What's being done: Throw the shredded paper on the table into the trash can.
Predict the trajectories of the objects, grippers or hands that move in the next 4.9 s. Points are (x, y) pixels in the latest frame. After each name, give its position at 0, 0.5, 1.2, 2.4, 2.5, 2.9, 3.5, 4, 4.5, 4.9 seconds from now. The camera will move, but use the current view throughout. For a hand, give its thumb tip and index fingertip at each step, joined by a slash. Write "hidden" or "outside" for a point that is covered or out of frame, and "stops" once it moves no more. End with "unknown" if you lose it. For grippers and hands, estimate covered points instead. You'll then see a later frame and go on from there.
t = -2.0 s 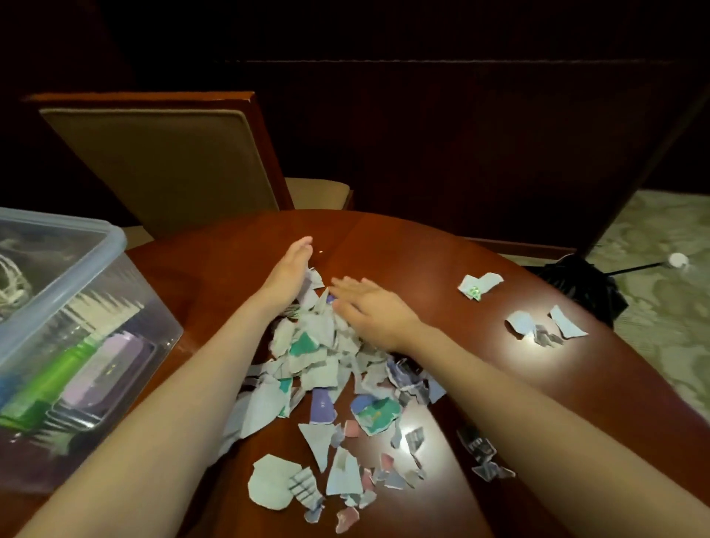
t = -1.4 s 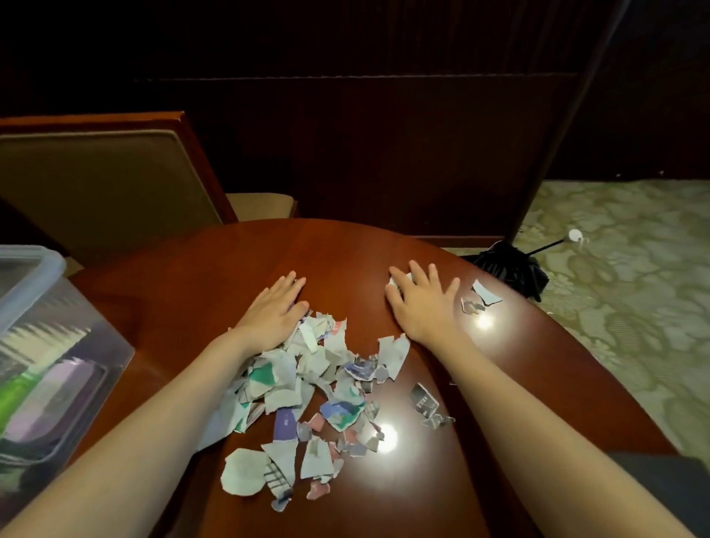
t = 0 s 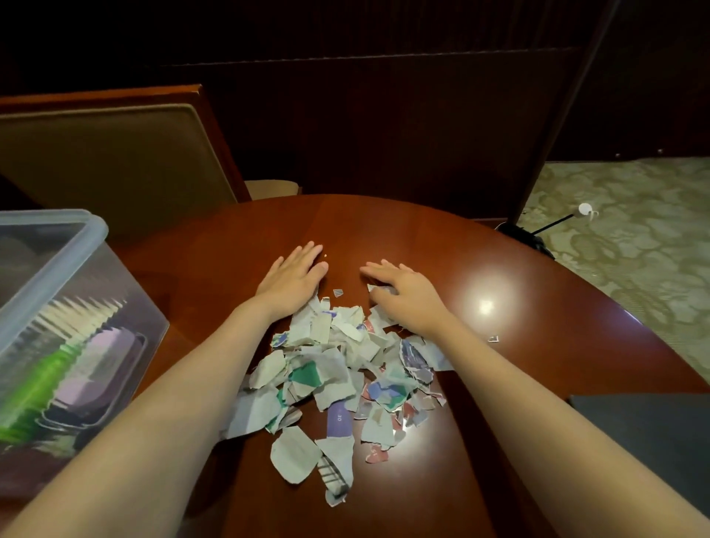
pile of shredded paper: (338, 377) (345, 424) (345, 472) outside outside outside stops
left hand: (328, 261)/(324, 243) (346, 308)/(355, 284) (358, 349)/(362, 318) outside outside outside outside outside outside outside
right hand: (373, 286)/(357, 266) (393, 328)/(369, 326) (379, 361)/(362, 341) outside outside outside outside outside outside unknown

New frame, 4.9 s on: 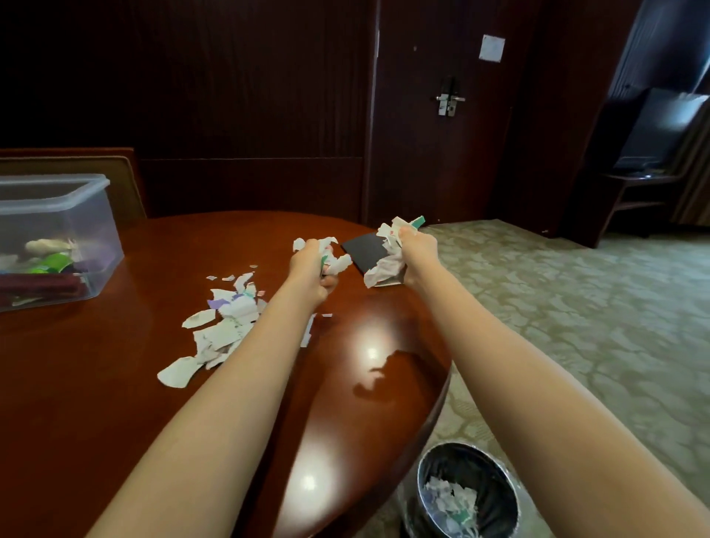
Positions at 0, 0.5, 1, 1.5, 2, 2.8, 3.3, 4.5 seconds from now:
handful of paper scraps with green strip: (390, 252) (520, 287) (555, 364) (511, 462) (488, 485) (479, 492) (478, 492) hidden
handful of white and teal paper scraps: (327, 256) (483, 284) (523, 348) (483, 439) (470, 465) (465, 477) (464, 488) hidden
left hand: (319, 248)/(332, 253) (482, 280)/(484, 278) (519, 343)/(524, 343) (480, 424)/(487, 432) (466, 455)/(474, 463) (463, 455)/(464, 473) (460, 455)/(460, 468) (494, 388)/(507, 398)
right hand: (396, 235)/(388, 235) (526, 274)/(520, 274) (567, 358)/(559, 352) (519, 455)/(514, 464) (492, 478)/(487, 486) (486, 485)/(475, 491) (491, 484)/(483, 492) (530, 428)/(521, 419)

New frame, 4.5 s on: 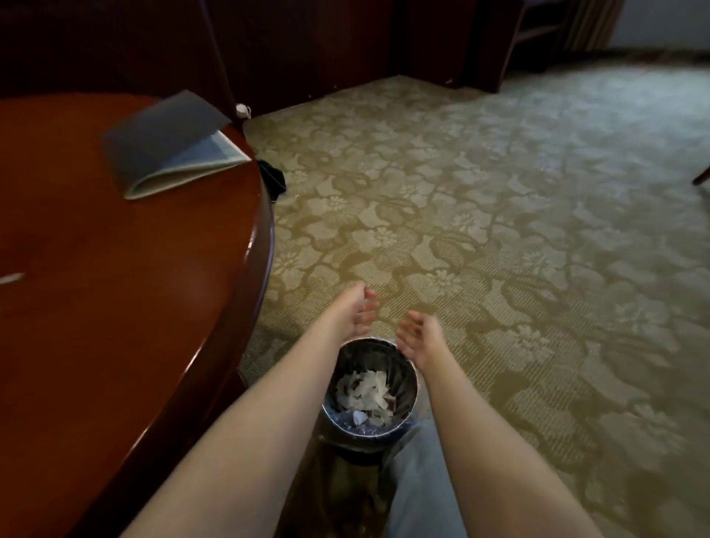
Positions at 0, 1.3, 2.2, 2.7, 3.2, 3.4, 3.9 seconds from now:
pile of shredded paper: outside outside outside outside (5, 283) stops
left hand: (365, 289)/(378, 298) outside outside outside outside outside outside
right hand: (411, 320)/(401, 313) outside outside outside outside outside (15, 189)/outside

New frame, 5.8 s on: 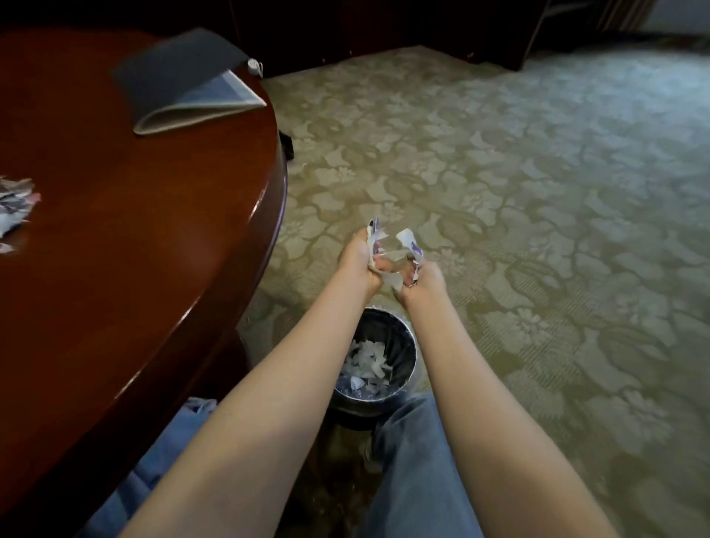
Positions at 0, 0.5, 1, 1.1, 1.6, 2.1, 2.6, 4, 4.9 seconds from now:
handful of white and purple paper scraps: (412, 253) (399, 336) (384, 345) (381, 345) (379, 355) hidden hidden hidden hidden
handful of white paper scraps: (376, 244) (363, 317) (359, 330) (361, 330) (358, 345) hidden hidden hidden hidden
left hand: (378, 231)/(380, 238) (352, 306)/(356, 309) (351, 312)/(357, 317) (355, 315)/(360, 322) (352, 332)/(358, 333) (349, 320)/(348, 329) (367, 287)/(369, 291) outside outside
right hand: (407, 257)/(404, 251) (396, 342)/(399, 337) (389, 349)/(387, 347) (385, 349)/(381, 346) (382, 346)/(373, 354) (392, 342)/(387, 348) (411, 325)/(403, 320) outside outside

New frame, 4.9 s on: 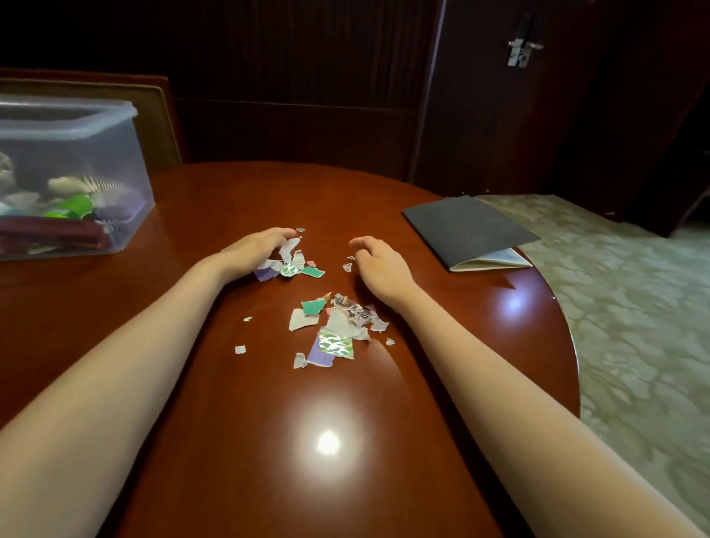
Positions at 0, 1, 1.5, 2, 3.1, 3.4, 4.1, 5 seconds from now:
pile of shredded paper: (336, 324) (323, 315) (317, 327) (325, 344) (376, 411) (394, 451) (380, 450) (335, 448)
left hand: (285, 234)/(298, 230) (309, 237)/(322, 239) (298, 270)/(330, 283) (298, 247)/(298, 230) (349, 393)/(350, 384) (374, 412)/(375, 385) (286, 405)/(289, 352) outside
right hand: (359, 247)/(348, 239) (384, 252)/(356, 242) (338, 293)/(335, 268) (326, 295)/(308, 295) (351, 335)/(334, 339) (371, 369)/(351, 334) (404, 366)/(374, 340) (306, 455)/(292, 423)

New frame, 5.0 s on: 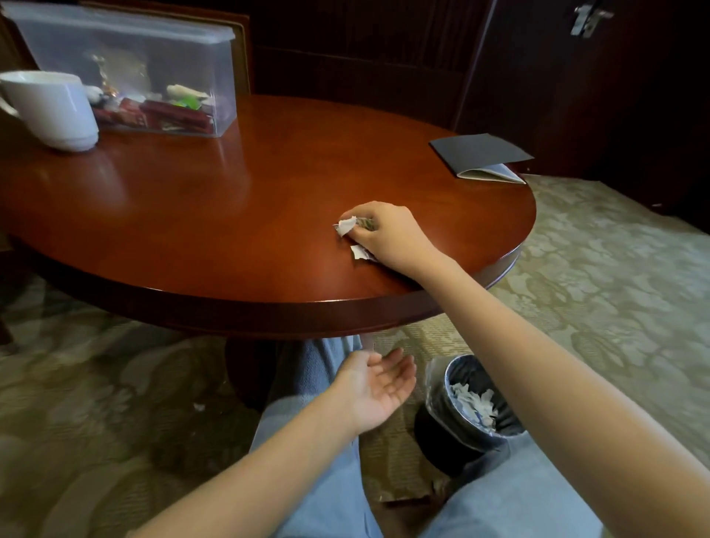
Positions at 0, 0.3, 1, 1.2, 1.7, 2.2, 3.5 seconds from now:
pile of shredded paper: (361, 236) (366, 235) (374, 240) (374, 240) (374, 240) (374, 240) (374, 270)
left hand: (387, 361)/(409, 358) (391, 333)/(418, 334) (397, 323)/(421, 323) (384, 324)/(411, 317) (384, 322)/(406, 314) (381, 324)/(401, 313) (375, 329)/(409, 326)
right hand: (346, 221)/(338, 214) (358, 216)/(350, 232) (375, 161)/(381, 188) (398, 181)/(413, 189) (372, 185)/(383, 190) (386, 174)/(392, 187) (317, 230)/(303, 237)

